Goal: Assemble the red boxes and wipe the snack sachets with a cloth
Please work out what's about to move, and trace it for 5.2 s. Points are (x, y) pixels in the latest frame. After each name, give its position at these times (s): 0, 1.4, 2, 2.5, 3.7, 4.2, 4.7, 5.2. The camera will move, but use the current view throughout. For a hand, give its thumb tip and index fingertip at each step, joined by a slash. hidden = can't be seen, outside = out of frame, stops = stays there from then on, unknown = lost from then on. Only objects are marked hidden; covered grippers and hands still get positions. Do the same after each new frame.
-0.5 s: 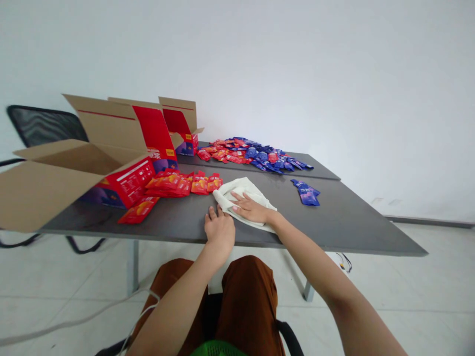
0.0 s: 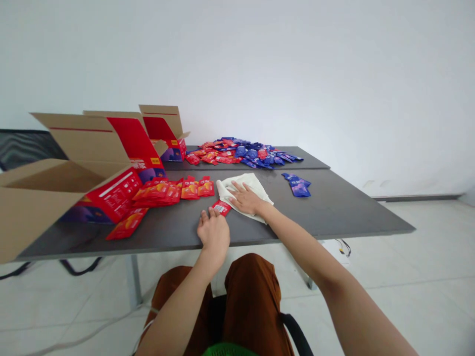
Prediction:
white cloth: (244, 194) (241, 184) (256, 185) (256, 188) (256, 186) (256, 185) (261, 186) (257, 186)
red snack sachet: (220, 209) (218, 199) (220, 193) (203, 213) (145, 219) (147, 224) stops
left hand: (215, 218)/(215, 210) (217, 218)/(215, 213) (228, 201)/(224, 204) (194, 215)/(189, 226) (151, 234)/(161, 219) (153, 224)/(153, 214) (231, 174)/(232, 172) (225, 162)/(225, 156)
right hand: (228, 199)/(224, 191) (228, 189)/(228, 184) (248, 175)/(249, 186) (247, 174)/(248, 184) (247, 176)/(248, 185) (245, 177)/(246, 185) (240, 188)/(242, 182) (239, 186)/(239, 180)

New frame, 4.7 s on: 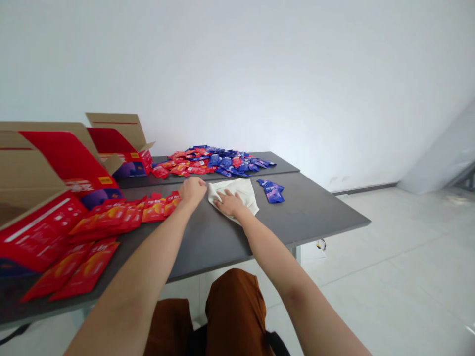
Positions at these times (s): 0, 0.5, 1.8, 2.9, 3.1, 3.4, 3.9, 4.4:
white cloth: (235, 197) (230, 197) (221, 199) (217, 201) (225, 195) (224, 195) (225, 201) (226, 204)
left hand: (201, 188)/(203, 185) (196, 174)/(196, 167) (200, 195)/(205, 192) unknown
right hand: (213, 202)/(215, 194) (211, 200)/(211, 193) (202, 198)/(200, 200) (202, 204)/(198, 199) (205, 198)/(206, 194) (207, 203)/(207, 195) (212, 203)/(204, 201) (211, 224)/(203, 208)

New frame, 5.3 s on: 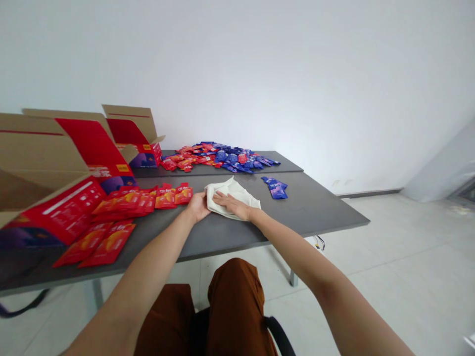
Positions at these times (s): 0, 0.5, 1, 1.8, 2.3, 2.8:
white cloth: (232, 198) (229, 188) (234, 196) (235, 191) (242, 188) (241, 193)
red snack sachet: hidden (215, 200) (216, 203) (218, 208) (211, 187) (223, 202)
left hand: (212, 191)/(221, 188) (213, 192)/(219, 186) (206, 185)/(220, 186) (221, 200)/(211, 184) (208, 193)/(207, 178) (218, 203)/(215, 183)
right hand: (223, 207)/(210, 201) (217, 192)/(210, 191) (218, 206)/(211, 196) (221, 191)/(222, 193) (246, 174)/(244, 180) (247, 172)/(244, 179)

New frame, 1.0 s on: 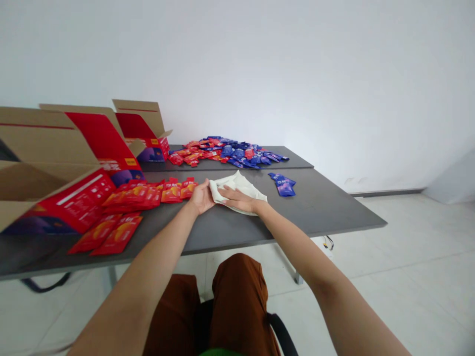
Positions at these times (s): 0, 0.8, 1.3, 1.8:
white cloth: (238, 192) (239, 186) (246, 184) (246, 189)
red snack sachet: (220, 199) (222, 204) (214, 182) (227, 197)
left hand: (210, 180)/(224, 181) (225, 196)/(216, 179) (211, 188)/(210, 173) (222, 199)/(219, 178)
right hand: (222, 202)/(215, 191) (225, 186)/(226, 188) (251, 169)/(249, 176) (252, 167)/(249, 175)

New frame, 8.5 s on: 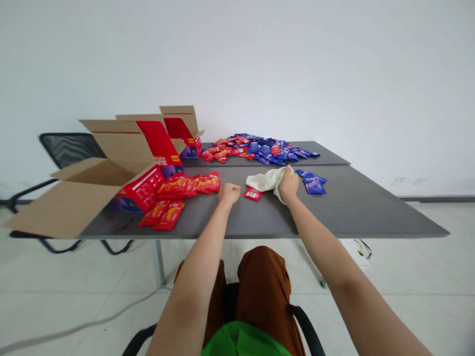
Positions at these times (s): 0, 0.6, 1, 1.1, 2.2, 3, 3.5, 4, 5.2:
white cloth: (269, 182) (278, 177) (276, 176) (276, 177) (276, 179) (274, 181) (273, 179) (279, 173) (260, 185)
red snack sachet: (253, 194) (251, 186) (203, 197) (205, 202) (184, 212) stops
right hand: (288, 165)/(279, 176) (296, 166)/(289, 175) (289, 165)/(286, 175) (287, 165)/(285, 176) (269, 172)/(273, 180) (258, 186)/(260, 181) (259, 184)/(259, 179) (278, 168)/(275, 168) (253, 195)/(243, 189)

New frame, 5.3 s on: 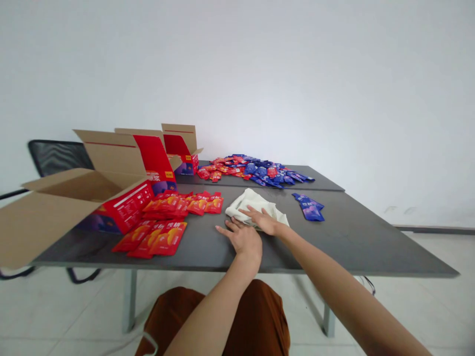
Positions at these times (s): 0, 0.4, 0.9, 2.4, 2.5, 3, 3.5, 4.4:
white cloth: (256, 209) (252, 206) (257, 209) (256, 202) (259, 200) (263, 199) (250, 205) (272, 198)
red snack sachet: hidden hidden hidden (244, 216) (243, 211) (245, 209) (243, 208) (239, 205)
left hand: (246, 227)/(241, 219) (248, 226)/(239, 219) (246, 227)/(241, 217) (239, 206)/(239, 208) (238, 204)/(238, 208) (238, 201)/(239, 206) (236, 201)/(237, 203) (237, 204)/(232, 199)
right hand: (248, 216)/(239, 209) (245, 212)/(235, 210) (243, 214)/(240, 205) (243, 208)/(243, 197) (246, 204)/(246, 197) (249, 203)/(250, 207) (255, 197)/(251, 206) (279, 190)/(279, 194)

